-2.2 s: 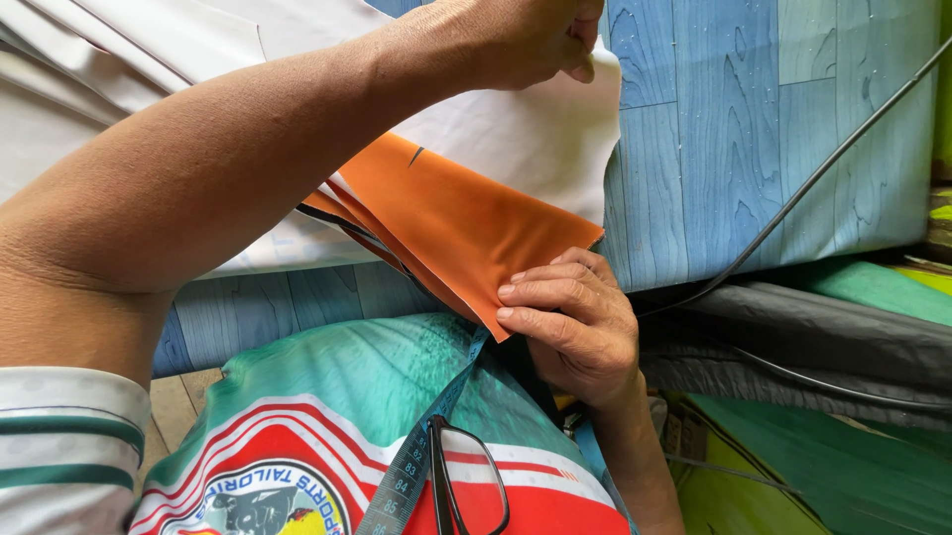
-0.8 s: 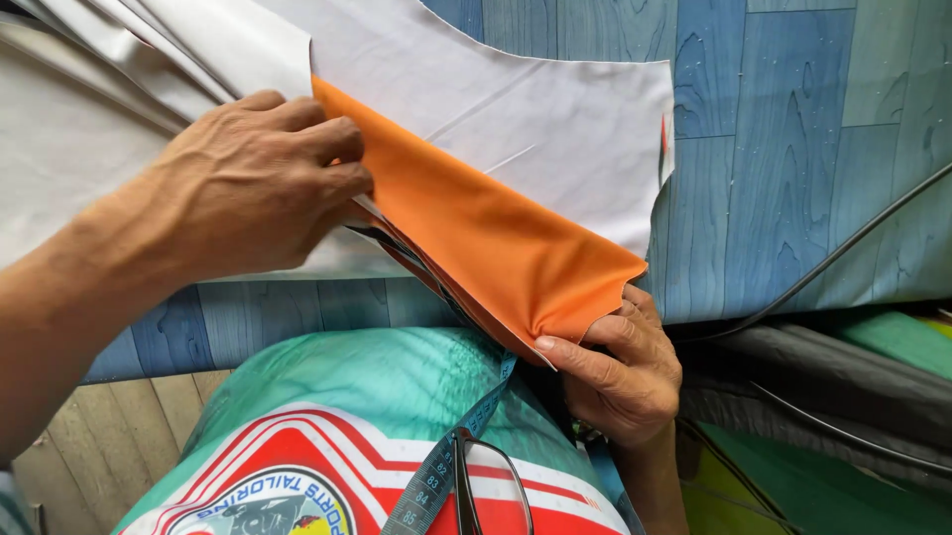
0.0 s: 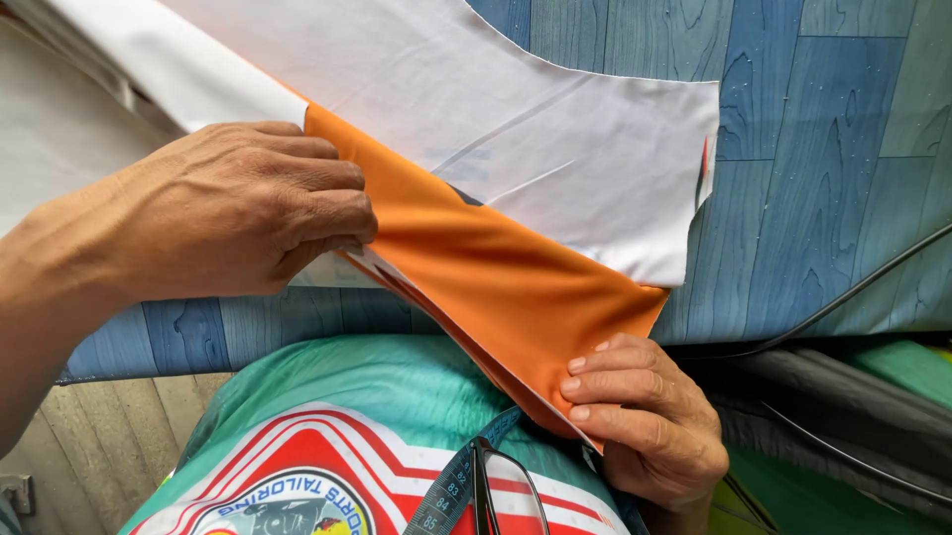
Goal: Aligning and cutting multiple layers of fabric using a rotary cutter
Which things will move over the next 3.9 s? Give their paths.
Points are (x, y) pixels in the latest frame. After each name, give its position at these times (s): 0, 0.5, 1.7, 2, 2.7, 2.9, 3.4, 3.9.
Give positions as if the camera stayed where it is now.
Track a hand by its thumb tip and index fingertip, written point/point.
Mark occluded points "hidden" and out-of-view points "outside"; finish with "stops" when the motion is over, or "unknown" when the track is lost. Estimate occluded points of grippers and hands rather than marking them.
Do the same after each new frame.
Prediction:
stack of orange, white and black jersey fabric panels: (402, 171) (383, 179) (413, 232) (416, 188) (404, 184) (357, 176) (322, 186) (301, 276)
left hand: (342, 217)/(334, 239) (347, 269)/(339, 280) (647, 269)/(690, 260) (687, 140)/(711, 159) (531, 127)/(563, 114) (478, 118)/(508, 94) (352, 224)/(389, 179) (265, 302)/(269, 304)
right hand: (584, 412)/(573, 413) (576, 404)/(567, 415) (638, 317)/(665, 323) (648, 372)/(629, 371) (598, 417)/(580, 411) (568, 424)/(548, 424) (595, 405)/(570, 424) (594, 461)/(607, 470)

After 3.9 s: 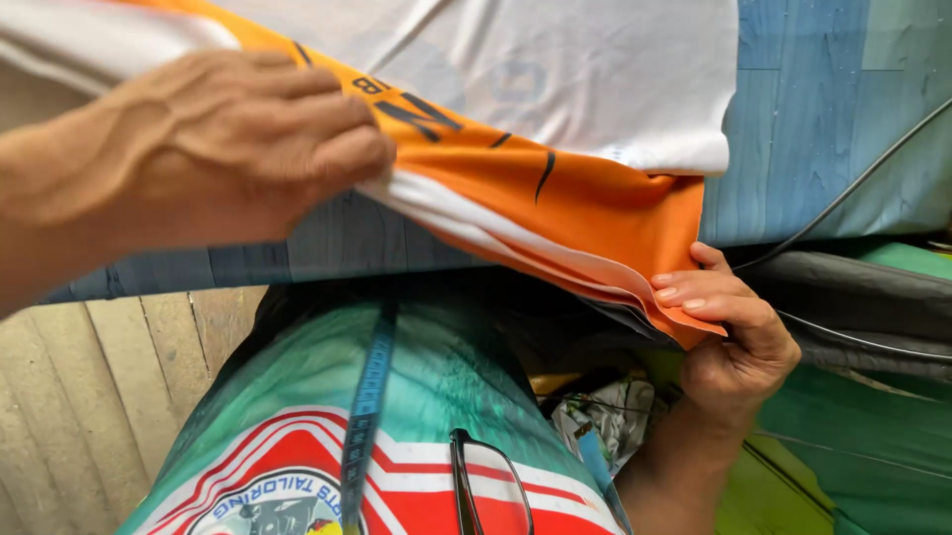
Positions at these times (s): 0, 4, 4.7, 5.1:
stack of orange, white and black jersey fabric panels: (402, 126) (331, 245) (355, 237) (392, 128)
left hand: (360, 160)/(366, 162) (194, 237)/(168, 182) (89, 270)/(96, 292) (239, 94)/(244, 38)
right hand: (681, 307)/(694, 313) (702, 318)/(693, 312) (758, 310)/(768, 309) (756, 104)/(762, 83)

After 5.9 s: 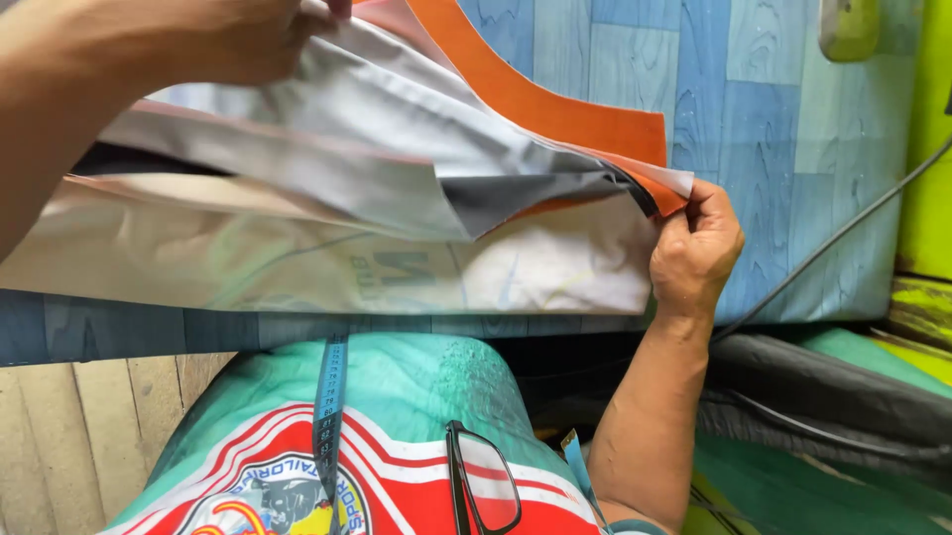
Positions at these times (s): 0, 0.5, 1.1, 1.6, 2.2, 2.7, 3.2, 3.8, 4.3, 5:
stack of orange, white and black jersey fabric panels: (342, 178) (367, 160) (369, 153) (362, 166) stops
left hand: (324, 69)/(329, 80) (345, 52)/(352, 52) (315, 18)/(318, 16) (371, 69)/(363, 70) (392, 94)/(403, 91) (380, 103)/(378, 80) (363, 105)/(354, 89) (366, 118)/(338, 126) (367, 77)/(369, 89) (388, 30)/(385, 19)
right hand: (675, 211)/(670, 183) (671, 213)/(666, 193) (676, 222)/(671, 196) (678, 211)/(680, 193) (671, 223)/(672, 201) (671, 210)/(674, 201) (670, 218)/(671, 198) (672, 221)/(672, 200) stops

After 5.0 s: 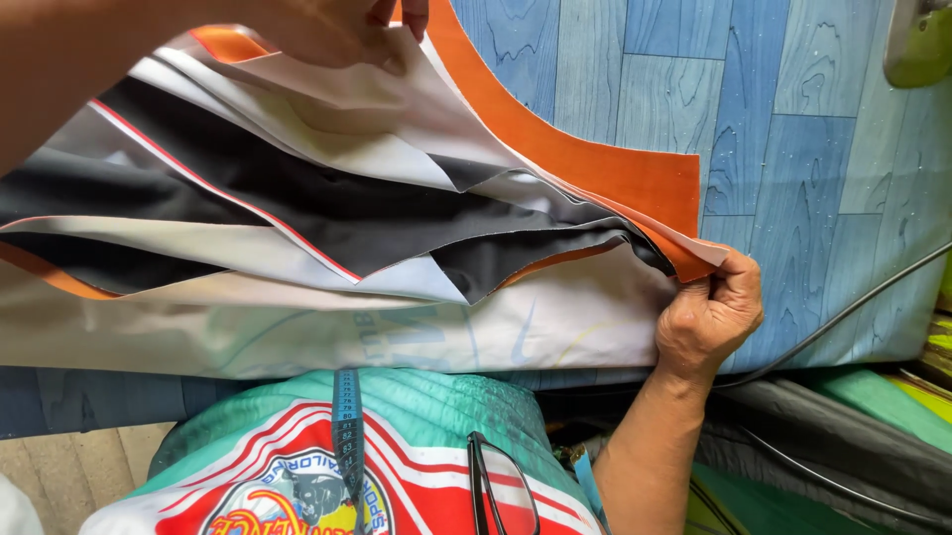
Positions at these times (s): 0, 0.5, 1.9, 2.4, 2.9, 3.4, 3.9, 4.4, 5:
stack of orange, white and black jersey fabric panels: (364, 208) (363, 212) (362, 213) (355, 214) (355, 212) (363, 229) stops
left hand: (391, 63)/(388, 51) (386, 53)/(392, 85) (361, 56)/(402, 63) unknown

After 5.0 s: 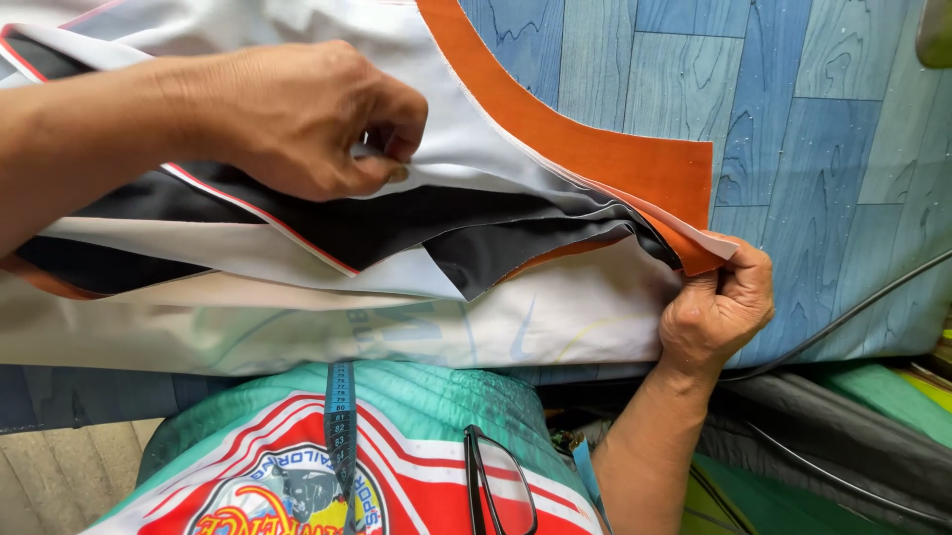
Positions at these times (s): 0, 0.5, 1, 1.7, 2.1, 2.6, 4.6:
left hand: (386, 162)/(391, 163) (361, 47)/(388, 60) unknown

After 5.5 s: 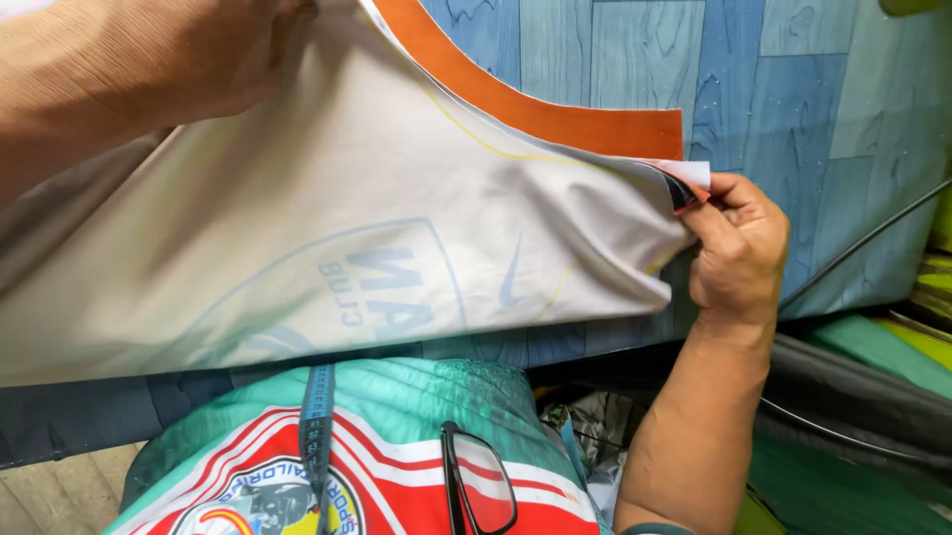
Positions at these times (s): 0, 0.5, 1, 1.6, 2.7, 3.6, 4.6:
stack of orange, white and black jersey fabric panels: (342, 186) (342, 243) (367, 235) (376, 235) (388, 219) (394, 213) (404, 212)
right hand: (687, 215)/(686, 185) (677, 189)/(676, 173) (678, 190)/(668, 175) (716, 162)/(657, 172) (696, 172)/(680, 206) (690, 180)/(667, 176) (696, 192)/(669, 176)

